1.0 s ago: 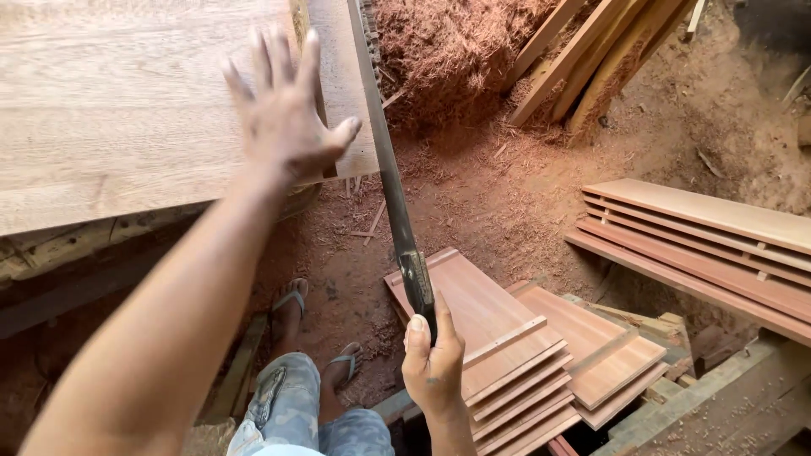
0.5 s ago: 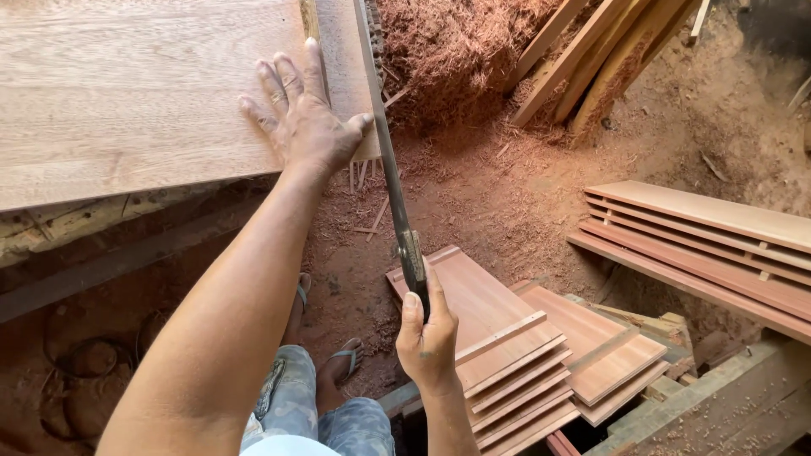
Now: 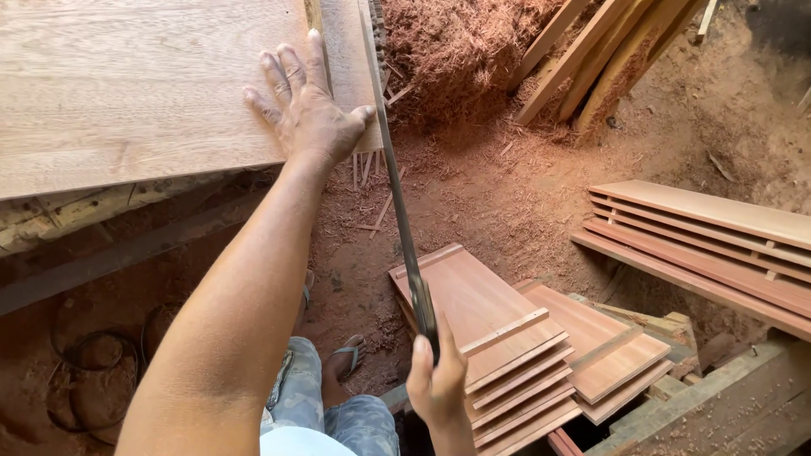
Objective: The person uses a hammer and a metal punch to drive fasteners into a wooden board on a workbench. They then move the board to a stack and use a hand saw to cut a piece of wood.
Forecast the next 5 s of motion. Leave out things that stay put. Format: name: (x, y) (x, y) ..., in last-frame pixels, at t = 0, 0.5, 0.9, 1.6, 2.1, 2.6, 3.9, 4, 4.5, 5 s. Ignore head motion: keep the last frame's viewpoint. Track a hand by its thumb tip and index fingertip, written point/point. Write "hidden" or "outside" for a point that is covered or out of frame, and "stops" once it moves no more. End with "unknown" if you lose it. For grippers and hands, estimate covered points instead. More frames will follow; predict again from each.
hand saw with dark handle: (398, 203) (394, 208) (394, 215) (393, 205) (389, 179) (393, 198) (397, 169) (396, 188) (394, 128) (397, 178)
right hand: (424, 350)/(437, 316) (414, 353)/(425, 321) (409, 365)/(423, 332) (408, 329)/(422, 297) (407, 288)/(417, 254) (412, 329)/(423, 296) (411, 271)/(422, 237) (414, 306)/(422, 271) (407, 223)/(417, 190) (421, 307)/(431, 270)

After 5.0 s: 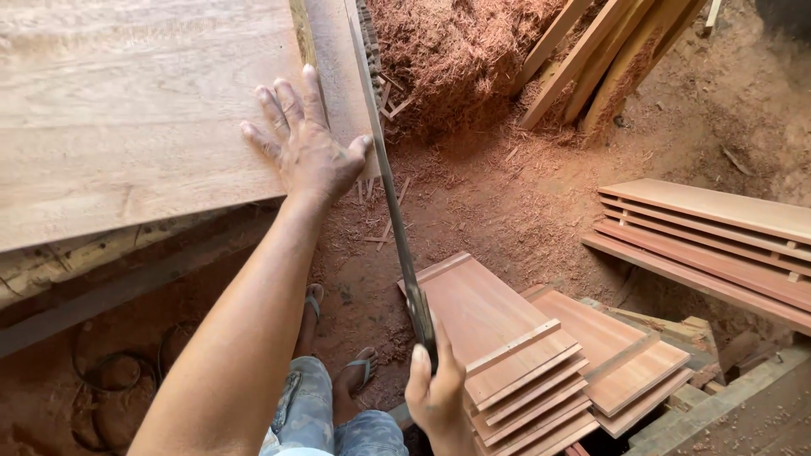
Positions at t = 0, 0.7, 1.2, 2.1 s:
hand saw with dark handle: (392, 203) (385, 192) (379, 158) (388, 207)
left hand: (368, 143)/(304, 65) (325, 137)/(294, 65) stops
right hand: (420, 333)/(429, 295) (407, 317)/(414, 278) (395, 260)/(402, 223) (411, 341)/(419, 302)

